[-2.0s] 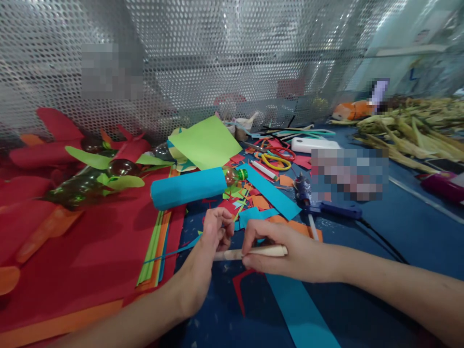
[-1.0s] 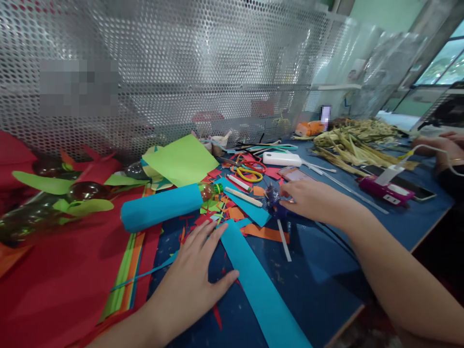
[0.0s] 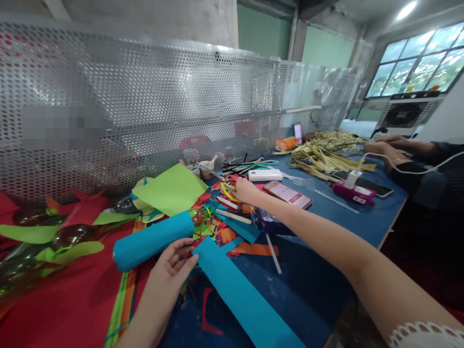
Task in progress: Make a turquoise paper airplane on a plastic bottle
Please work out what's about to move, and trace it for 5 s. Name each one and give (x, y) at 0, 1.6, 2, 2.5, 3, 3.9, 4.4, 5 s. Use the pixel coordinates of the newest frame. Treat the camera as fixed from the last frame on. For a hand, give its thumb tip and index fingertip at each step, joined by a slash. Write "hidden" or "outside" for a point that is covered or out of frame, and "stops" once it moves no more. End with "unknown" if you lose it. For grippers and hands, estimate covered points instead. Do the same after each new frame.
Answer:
wide turquoise paper strip: (239, 293) (191, 271) (188, 271) (192, 271) (200, 269) (198, 270) (177, 274) (158, 278)
scissors with yellow and red handles: (228, 189) hidden (230, 250) (229, 249) (230, 250) (230, 248) (231, 246) (231, 244)
left hand: (201, 250)/(192, 242) (198, 230)/(194, 244) (197, 229)/(195, 241) (195, 230)/(194, 245) (198, 232)/(190, 251) (198, 232)/(198, 237) (191, 226)/(193, 227) (189, 220)/(190, 224)

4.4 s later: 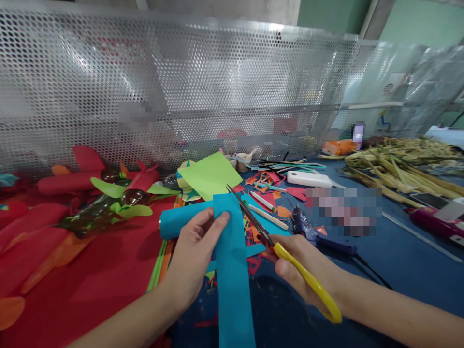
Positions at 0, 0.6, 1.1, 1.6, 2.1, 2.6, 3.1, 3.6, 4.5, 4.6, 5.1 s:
wide turquoise paper strip: (233, 269) (213, 265) (190, 264) (176, 261) (173, 249) (177, 259) (177, 259) (176, 259) (204, 227) (201, 214) (194, 222)
scissors with yellow and red handles: (278, 249) (278, 247) (279, 243) (278, 246) (277, 251) (276, 254) (276, 254) (278, 254) (288, 252) (288, 254) (277, 264)
left hand: (233, 213)/(232, 215) (232, 206)/(230, 211) (228, 205)/(226, 210) (222, 205)/(222, 213) (218, 204)/(218, 209) (229, 215)/(228, 221) (229, 216)/(228, 222) (228, 217)/(227, 222) (260, 247)/(260, 249) (241, 229)/(243, 235) (223, 212)/(220, 214)
right hand: (273, 267)/(281, 267) (273, 262)/(283, 265) (273, 258)/(288, 261) (273, 263)/(287, 264) (274, 269)/(284, 273) (280, 281)/(273, 276) (278, 281)/(275, 274) (276, 276)/(281, 272) (304, 284)/(287, 272) (303, 285)/(287, 271) (288, 303)/(273, 284)

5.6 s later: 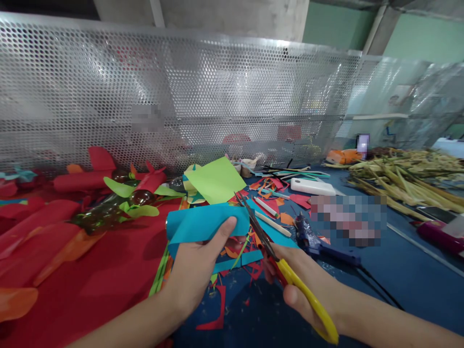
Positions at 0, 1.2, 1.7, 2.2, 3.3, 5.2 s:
wide turquoise paper strip: (207, 223) (202, 210) (203, 209) (206, 211) (208, 209) (213, 205)
left hand: (236, 219)/(233, 221) (229, 209)/(227, 224) (232, 207)/(230, 216) (235, 212)/(235, 221) (236, 213)/(234, 215) (231, 209)/(226, 202)
right hand: (286, 298)/(271, 280) (280, 285)/(283, 279) (284, 291)/(282, 280) (288, 295)/(275, 277) (284, 284)/(283, 278) (278, 289)/(281, 279)

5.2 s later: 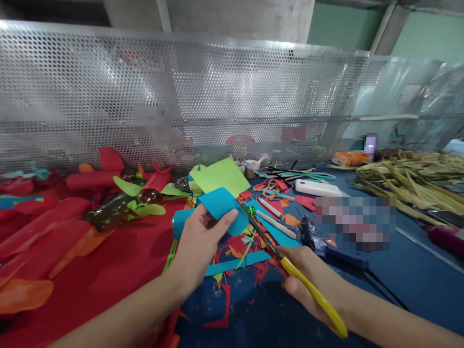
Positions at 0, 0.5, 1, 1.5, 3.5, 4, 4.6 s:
wide turquoise paper strip: (220, 204) (218, 204) (221, 207) (242, 234) (240, 272) (238, 273) (265, 280)
scissors with yellow and red handles: (284, 262) (282, 262) (283, 259) (296, 238) (291, 260) (292, 259) (290, 255)
left hand: (238, 208)/(232, 201) (240, 208)/(233, 214) (243, 214)/(235, 212) (269, 244)/(264, 236) (254, 219)/(244, 238) (253, 219)/(231, 240) (261, 229)/(251, 235)
right hand: (284, 287)/(286, 279) (283, 290)/(282, 279) (282, 277)/(287, 279) (264, 268)/(281, 256) (289, 282)/(275, 272) (294, 280)/(275, 267) (289, 270)/(283, 271)

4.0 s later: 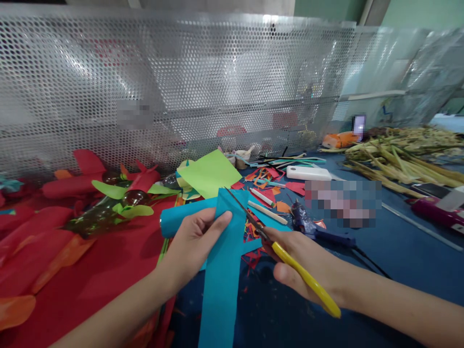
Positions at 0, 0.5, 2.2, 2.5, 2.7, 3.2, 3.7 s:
wide turquoise paper strip: (222, 269) (251, 273) (257, 271) (258, 271) (246, 273) (200, 263) (198, 264)
left hand: (235, 213)/(215, 236) (245, 221)/(237, 228) (243, 221)/(245, 217) (243, 220)/(242, 222) (234, 213)/(228, 230) (232, 208)/(232, 216) (235, 212)/(234, 222)
right hand: (274, 272)/(263, 257) (270, 262)/(271, 260) (272, 256)/(278, 270) unknown

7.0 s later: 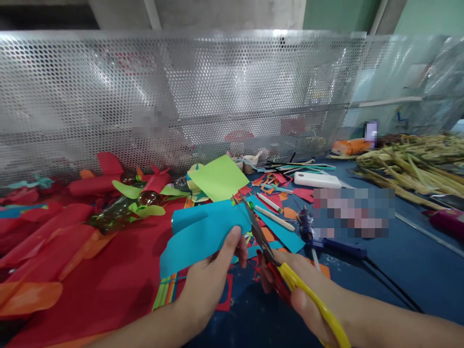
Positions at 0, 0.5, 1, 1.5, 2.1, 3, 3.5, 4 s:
wide turquoise paper strip: (202, 240) (202, 239) (198, 239) (203, 234) (204, 219) (197, 208) (197, 202) hidden
left hand: (237, 232)/(243, 259) (238, 233)/(244, 260) (236, 228)/(242, 258) (234, 224)/(240, 250) (231, 217)/(229, 221) (223, 213)/(225, 223) (221, 206)/(222, 210) unknown

